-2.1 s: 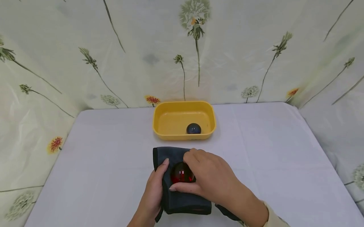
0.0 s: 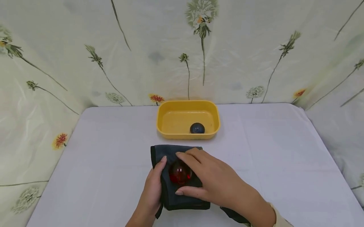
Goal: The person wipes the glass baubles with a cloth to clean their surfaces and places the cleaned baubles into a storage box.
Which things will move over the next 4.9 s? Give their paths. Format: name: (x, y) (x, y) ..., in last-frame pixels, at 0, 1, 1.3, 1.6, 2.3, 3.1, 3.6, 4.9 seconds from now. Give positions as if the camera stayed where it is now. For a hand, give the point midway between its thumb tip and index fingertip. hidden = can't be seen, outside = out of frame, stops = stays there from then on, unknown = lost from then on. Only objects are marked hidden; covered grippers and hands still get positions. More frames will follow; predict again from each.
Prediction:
red glass ball: (180, 173) (180, 174) (180, 170) (181, 164) (190, 118) (182, 125) (180, 127) (182, 129)
dark grey folded cloth: (180, 177) (180, 177) (180, 176) (177, 174) (167, 174) (168, 176) (167, 176) (139, 175)
left hand: (178, 154) (178, 154) (179, 154) (176, 153) (162, 153) (161, 155) (161, 155) (139, 157)
right hand: (184, 173) (185, 173) (185, 171) (186, 163) (199, 116) (187, 123) (186, 127) (204, 125)

